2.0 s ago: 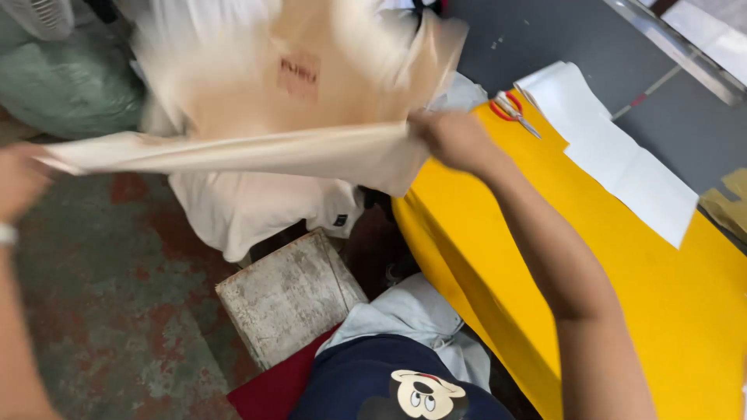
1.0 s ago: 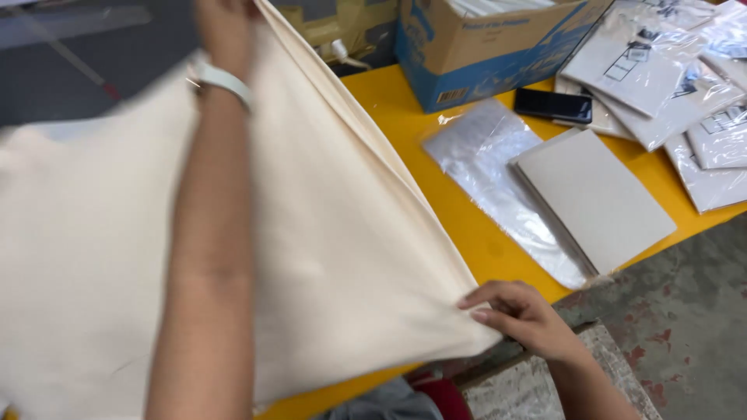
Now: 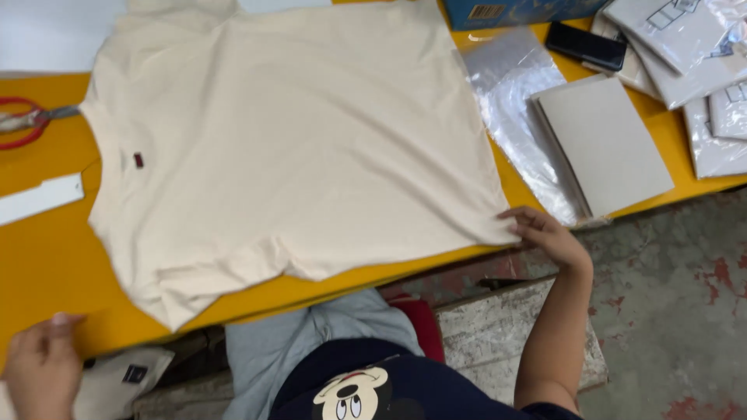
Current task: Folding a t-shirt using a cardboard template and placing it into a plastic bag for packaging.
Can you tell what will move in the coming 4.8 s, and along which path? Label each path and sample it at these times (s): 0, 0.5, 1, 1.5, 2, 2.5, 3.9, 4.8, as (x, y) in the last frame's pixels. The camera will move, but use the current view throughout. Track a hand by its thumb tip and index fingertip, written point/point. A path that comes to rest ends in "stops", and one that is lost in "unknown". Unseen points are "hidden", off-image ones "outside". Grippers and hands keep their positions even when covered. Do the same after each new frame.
cream t-shirt: (292, 146) (292, 172) (278, 215) (262, 212) (277, 194) (264, 194) (290, 157) (285, 153)
red-handled scissors: (29, 119) (29, 119) (29, 119) (29, 119) (29, 119) (29, 119) (29, 119) (26, 188)
left hand: (60, 314)/(74, 314) (153, 294)/(128, 292) (217, 354)/(184, 313) (215, 398)/(210, 388) (176, 336)/(153, 350) (161, 351)/(151, 357) (53, 162)/(46, 153) (0, 201)/(8, 184)
right hand: (510, 225)/(499, 220) (538, 219)/(547, 212) (331, 235)/(320, 211) (343, 331)/(343, 345) (125, 287)/(102, 292) (93, 307)/(87, 290) (89, 148)/(72, 144) (90, 141)/(87, 144)

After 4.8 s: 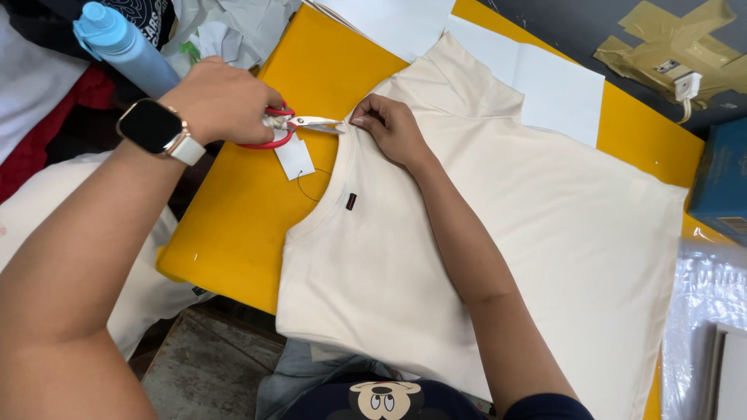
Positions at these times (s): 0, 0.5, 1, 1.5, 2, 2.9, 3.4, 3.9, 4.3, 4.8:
cream t-shirt: (502, 239) (499, 240) (488, 241) (451, 246) (459, 236) (460, 227) (457, 233) (507, 246) (495, 252) (491, 293)
red-handled scissors: (286, 124) (296, 88) (302, 68) stops
left hand: (273, 132)/(278, 112) (290, 99)/(277, 93) (282, 56)/(279, 69) (369, 134)/(348, 116) (353, 107)/(335, 101) (348, 102)/(337, 103) (350, 116)/(339, 106) (342, 113)/(336, 93) (300, 128)/(285, 124) (259, 305)/(247, 304)
right hand: (359, 118)/(356, 120) (375, 91)/(377, 94) (284, 338)/(295, 329) (382, 85)/(383, 78) (458, 8)/(458, 4) (466, 25)/(452, 29) (374, 64)/(382, 69) (382, 100)/(387, 109) (362, 149)/(350, 113) (336, 190)/(316, 168)

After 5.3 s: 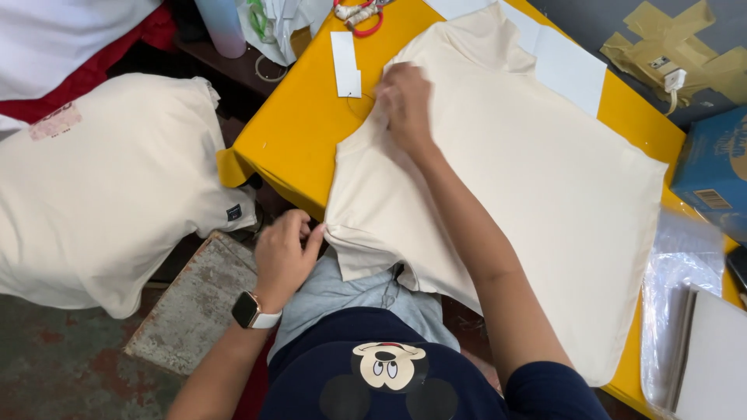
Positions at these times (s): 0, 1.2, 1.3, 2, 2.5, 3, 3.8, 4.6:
cream t-shirt: (502, 187) (503, 185) (506, 185) (504, 185) (525, 174) (512, 140) (503, 182) (559, 220)
left hand: (325, 227)/(311, 223) (326, 216)/(311, 215) (324, 220)/(310, 214) (396, 58)/(389, 49) (397, 49)/(386, 42) (404, 48)/(399, 35) (407, 80)/(406, 45) (343, 214)/(329, 167)
right hand: (388, 95)/(384, 96) (326, 150)/(335, 139) (326, 149)/(339, 126) (414, 63)/(410, 31) (491, 6)/outside outside/(537, 4) (589, 365)/(617, 353) (620, 389)/(614, 399)

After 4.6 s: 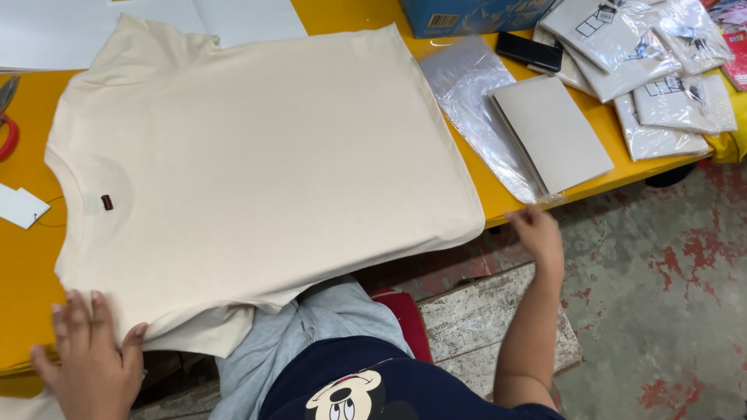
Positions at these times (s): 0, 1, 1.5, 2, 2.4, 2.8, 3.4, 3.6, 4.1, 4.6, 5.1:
cream t-shirt: (263, 169) (260, 171) (255, 166) (247, 159) (201, 169) (201, 169) (201, 169) (201, 169) (201, 169) (201, 169) (264, 154)
grey cardboard sheet: (552, 133) (552, 133) (552, 133) (549, 121) (327, 151) (207, 228) (130, 196) (127, 189) stops
right hand: (503, 215)/(508, 224) (406, 0)/(400, 2) (429, 136)/(424, 145) (525, 151)/(542, 140) (367, 211)/(361, 213) (233, 177)/(222, 145) (149, 161)/(128, 125) (154, 242)/(116, 206) (158, 245)/(120, 213) (164, 244)/(127, 211) (163, 232)/(129, 209)

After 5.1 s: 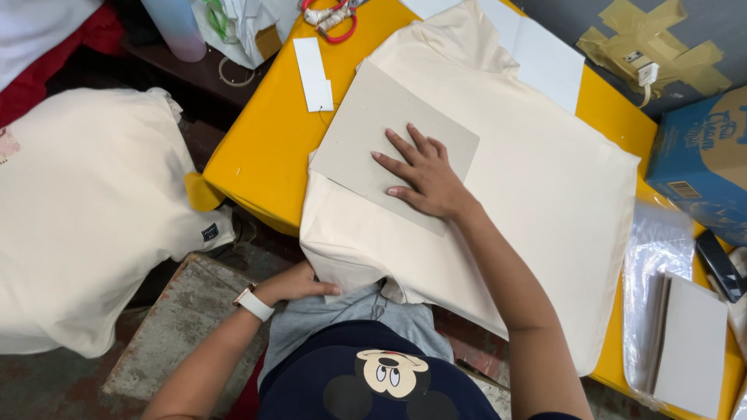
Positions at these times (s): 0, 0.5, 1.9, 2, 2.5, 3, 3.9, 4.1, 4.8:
cream t-shirt: (490, 192) (497, 187) (492, 179) (490, 180) (498, 178) (492, 168) (479, 167) (489, 168) (506, 169)
grey cardboard sheet: (396, 142) (398, 143) (420, 123) stops
left hand: (338, 293)/(345, 265) (355, 312)/(350, 302) (401, 100)/(380, 104) (401, 99)/(378, 100) (398, 98)/(376, 100) (400, 95)/(376, 96) (391, 93)/(374, 94) (389, 98)/(369, 97) (388, 110)/(378, 114)
right hand: (386, 194)/(375, 155) (389, 197)/(373, 159) (518, 339)/(545, 323) (539, 355)/(548, 339) (529, 353)/(555, 324) (629, 268)/(620, 273) (613, 241)/(615, 229) (615, 221)/(628, 206) (423, 147)/(420, 142)

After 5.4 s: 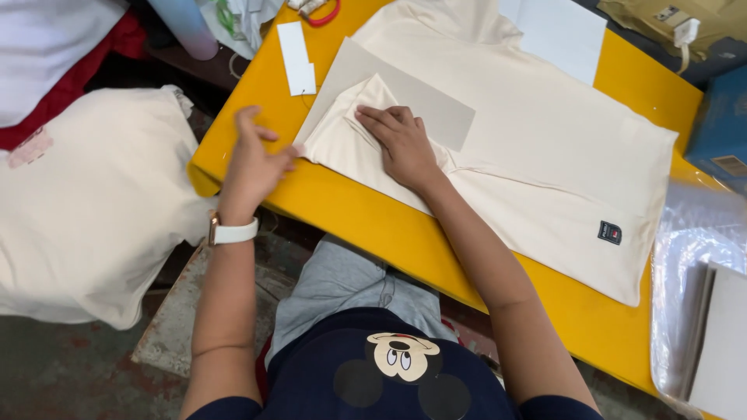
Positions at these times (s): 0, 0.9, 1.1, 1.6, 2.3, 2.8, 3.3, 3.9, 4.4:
cream t-shirt: (490, 152) (488, 153) (485, 155) (487, 157) (495, 146) (481, 137) (484, 134) (483, 155) (480, 172)
left hand: (293, 141)/(260, 103) (300, 157)/(288, 147) (298, 159)/(288, 150) (295, 151)/(272, 131) (380, 131)/(379, 91) (379, 126)/(378, 79) (379, 123)/(379, 77) (378, 126)/(377, 83) (345, 21)/(330, 23)
right hand: (382, 136)/(357, 118) (382, 136)/(357, 122) (382, 136)/(357, 121) (383, 136)/(356, 121) (386, 122)/(366, 118) outside outside (385, 156)/(387, 147) (331, 207)/(355, 202)

